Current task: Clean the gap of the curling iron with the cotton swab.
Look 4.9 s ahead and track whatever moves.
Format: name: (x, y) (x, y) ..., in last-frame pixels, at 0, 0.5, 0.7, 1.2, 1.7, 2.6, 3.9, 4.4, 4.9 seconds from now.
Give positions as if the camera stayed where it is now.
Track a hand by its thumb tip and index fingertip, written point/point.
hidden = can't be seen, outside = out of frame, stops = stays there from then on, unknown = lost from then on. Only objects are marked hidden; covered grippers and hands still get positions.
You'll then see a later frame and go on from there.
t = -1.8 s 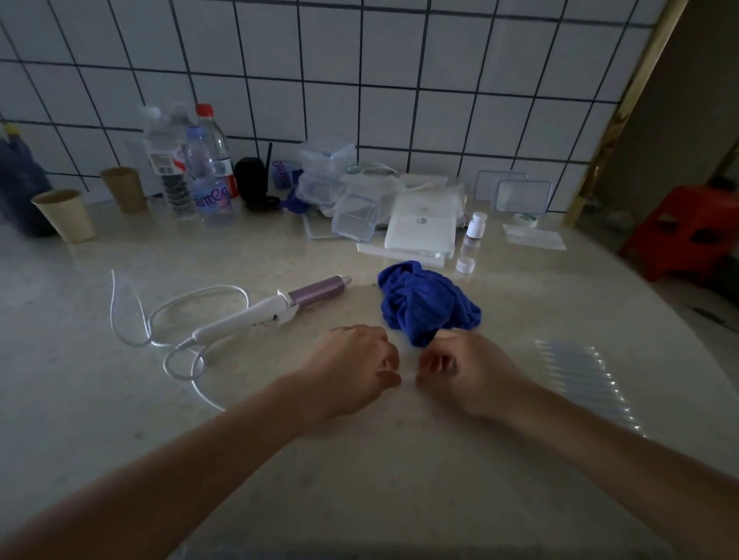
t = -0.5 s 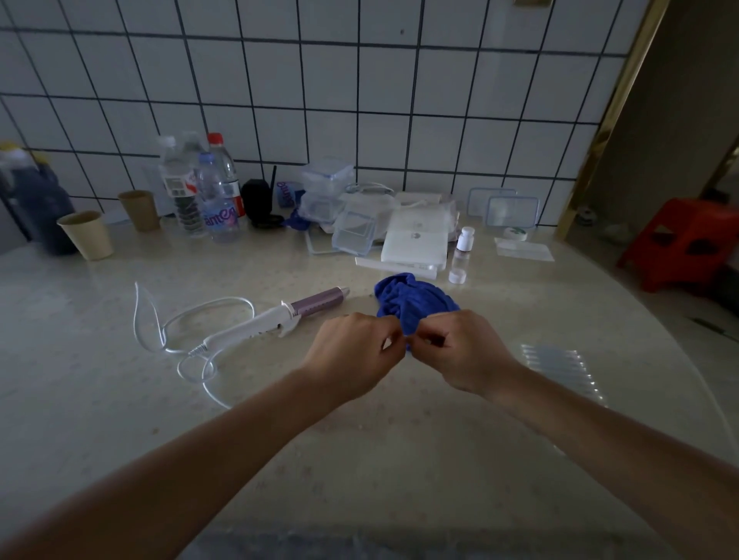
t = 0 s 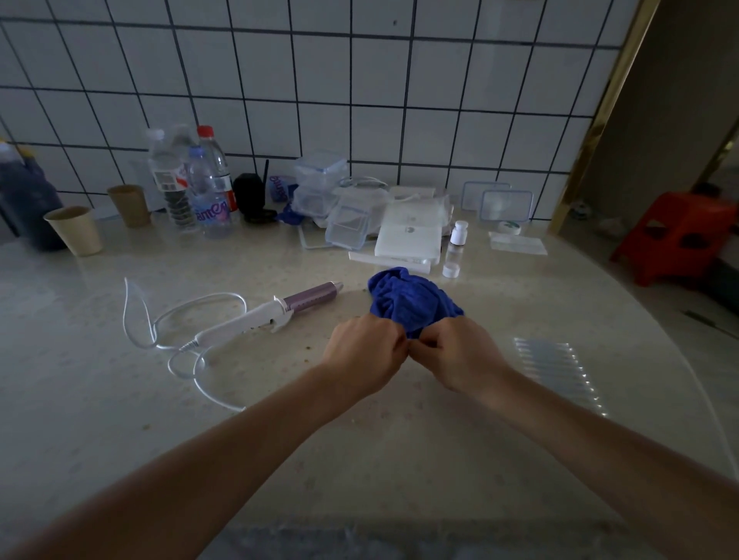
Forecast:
white and pink curling iron: (268, 313) (268, 313) (268, 313) (282, 277) (276, 283) (285, 285) (279, 276) (279, 278) (267, 276)
cotton swab: (386, 332) (372, 333) (341, 327) (316, 275) (307, 283) (308, 272) (296, 283) (291, 296) (272, 339)
left hand: (406, 332)/(392, 350) (343, 343)/(342, 299) (300, 318)/(282, 279) (294, 262)/(299, 274) (278, 260)/(306, 274) (280, 255)/(316, 275) (278, 250)/(312, 262) (274, 250)/(306, 280) (257, 247)/(297, 274)
right hand: (407, 340)/(441, 363) (375, 335)/(376, 348) (345, 331)/(347, 347) (324, 285)/(315, 282) (316, 289)/(307, 285) (315, 273)/(303, 272) (302, 288)/(294, 290) (297, 301)/(295, 305) (278, 340)/(277, 345)

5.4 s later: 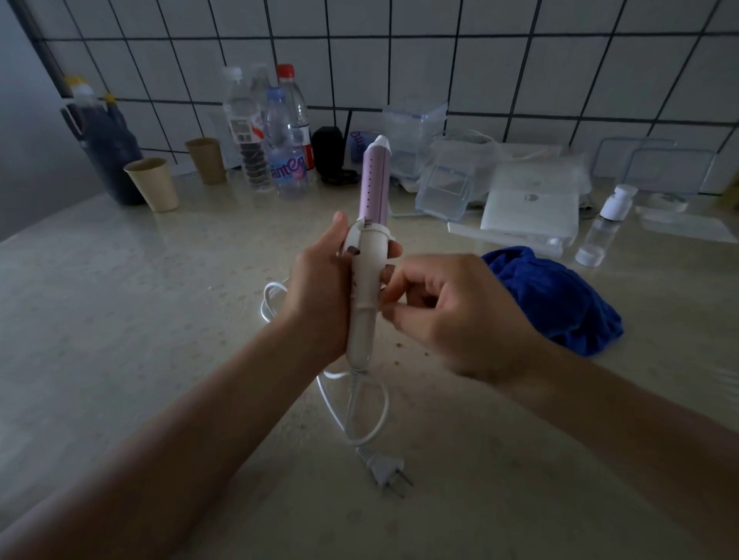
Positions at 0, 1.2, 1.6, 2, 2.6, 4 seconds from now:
white and pink curling iron: (368, 256) (388, 253) (384, 259) (387, 241) (388, 253) (363, 251)
cotton swab: (379, 307) (399, 269) (397, 266) (402, 257) (393, 275) (374, 314)
left hand: (350, 214)/(407, 254) (358, 210)/(416, 256) (363, 227)/(412, 260) (372, 226)/(410, 235) (390, 221)/(421, 245) (358, 229)/(391, 233)
right hand: (384, 309)/(389, 317) (404, 275)/(407, 286) (404, 274)/(405, 286) (408, 266)/(408, 272) (399, 279)/(401, 289) (378, 317)/(382, 327)

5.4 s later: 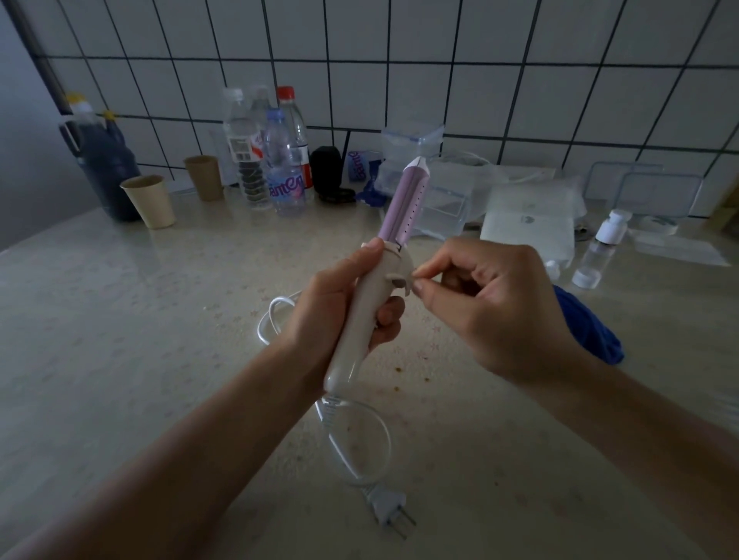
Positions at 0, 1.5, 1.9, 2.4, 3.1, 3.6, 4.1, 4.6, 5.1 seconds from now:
white and pink curling iron: (379, 277) (379, 287) (370, 289) (388, 296) (387, 296) (384, 290) (398, 282) (388, 289) (378, 279)
cotton swab: (408, 278) (396, 295) (359, 366) (413, 277) (419, 272) (416, 272) (419, 260) (404, 284) (378, 317)
left hand: (388, 246)/(406, 268) (384, 263)/(422, 281) (371, 258)/(409, 273) (386, 263)/(427, 296) (390, 258)/(425, 292) (383, 247)/(423, 288) (396, 243)/(422, 271) (379, 243)/(418, 301) (367, 235)/(413, 283)
right hand: (417, 281)/(421, 293) (405, 301)/(407, 313) (370, 368)/(374, 377) (422, 280)/(426, 295) (426, 277)/(430, 290) (426, 278)/(426, 290) (426, 268)/(430, 281) (413, 288)/(416, 302) (387, 326)/(388, 337)

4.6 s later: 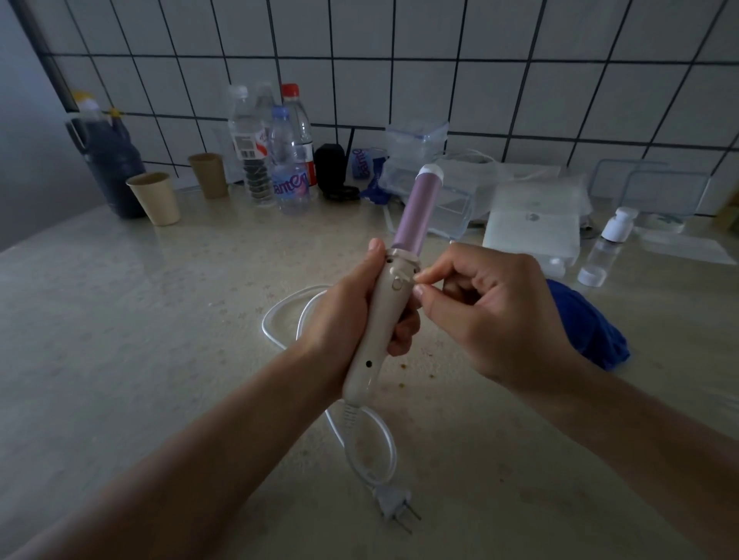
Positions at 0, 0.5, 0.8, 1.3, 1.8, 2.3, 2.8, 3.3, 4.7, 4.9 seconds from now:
white and pink curling iron: (394, 285) (384, 276) (384, 277) (383, 272) (404, 286) (413, 291) stops
cotton swab: (410, 281) (384, 314) (377, 330) (379, 326) (434, 246) (468, 220) (451, 240) (490, 207) (459, 231) (464, 231)
left hand: (385, 240)/(424, 298) (373, 232)/(419, 280) (371, 234)/(415, 279) (369, 232)/(416, 275) (402, 244)/(438, 292) (442, 289)/(440, 291) (439, 291)/(432, 299) (446, 298)/(435, 303) (426, 283)/(434, 288) (430, 287)/(436, 291)
right hand: (419, 285)/(422, 298) (393, 323)/(394, 334) (383, 335)/(388, 347) (388, 328)/(392, 341) (444, 255)/(449, 265) (479, 228)/(481, 236) (458, 249)/(466, 258) (489, 217)/(505, 224) (467, 233)/(466, 242) (469, 235)/(471, 246)

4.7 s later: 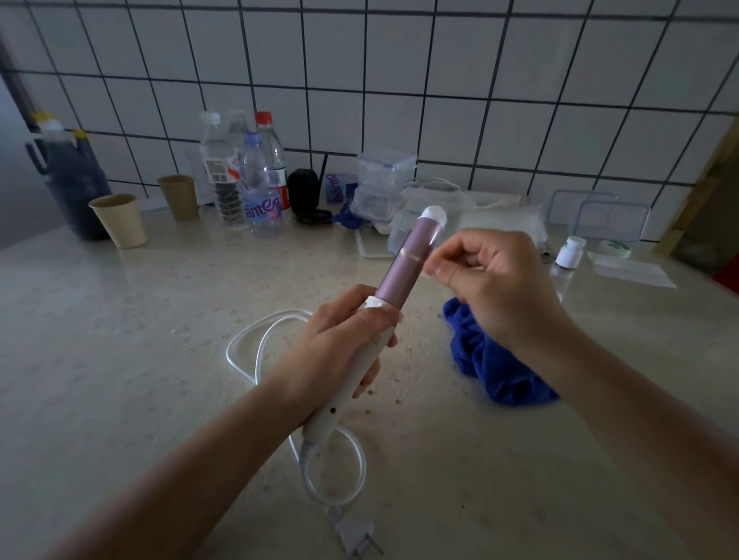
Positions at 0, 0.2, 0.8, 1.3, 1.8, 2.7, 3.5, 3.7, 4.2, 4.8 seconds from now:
white and pink curling iron: (372, 322) (375, 323) (373, 321) (381, 325) (383, 324) (375, 323) (383, 307) (382, 310) (379, 317) (373, 317)
cotton swab: (420, 261) (425, 261) (408, 280) (453, 235) (442, 243) (415, 269) (423, 266) (451, 239) (459, 225) (421, 267)
left hand: (388, 312)/(397, 316) (392, 316)/(399, 319) (389, 317)/(397, 299) (402, 331)/(404, 300) (409, 335)/(405, 292) (360, 283)/(420, 328) (390, 286)/(410, 289) (390, 294)/(406, 290) (394, 307)/(407, 293) (392, 305)/(403, 291)
right hand: (428, 263)/(426, 271) (430, 264)/(431, 275) (417, 274)/(415, 296) (464, 236)/(464, 254) (449, 247)/(450, 265) (425, 270)/(426, 288) (430, 267)/(430, 282) (459, 238)/(458, 255) (466, 229)/(464, 247) (421, 272)/(430, 288)

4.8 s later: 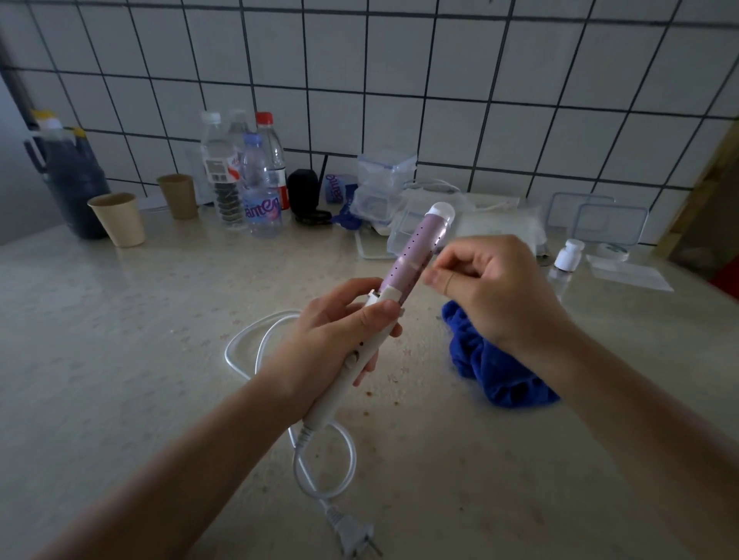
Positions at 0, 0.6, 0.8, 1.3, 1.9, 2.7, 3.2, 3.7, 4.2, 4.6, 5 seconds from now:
cotton swab: (421, 269) (438, 253) (413, 274) (422, 263) (430, 261) (439, 248) (408, 279) (386, 303) (411, 276) (402, 290) (409, 282)
left hand: (392, 307)/(403, 292) (404, 320)/(401, 325) (401, 326)/(406, 308) (407, 336)/(399, 299) (390, 318)/(405, 309) (394, 331)/(390, 291) (396, 331)/(387, 290) (392, 334)/(370, 296) (392, 335)/(371, 300) (395, 342)/(373, 303) (395, 341)/(373, 306)
right hand: (421, 274)/(430, 290) (441, 260)/(454, 273) (419, 277)/(429, 289) (425, 271)/(433, 283) (434, 267)/(444, 280) (443, 257)/(452, 270) (410, 287)/(424, 302) (388, 313)/(403, 327) (414, 282)/(428, 300) (407, 297)/(418, 316) (413, 289)/(425, 308)

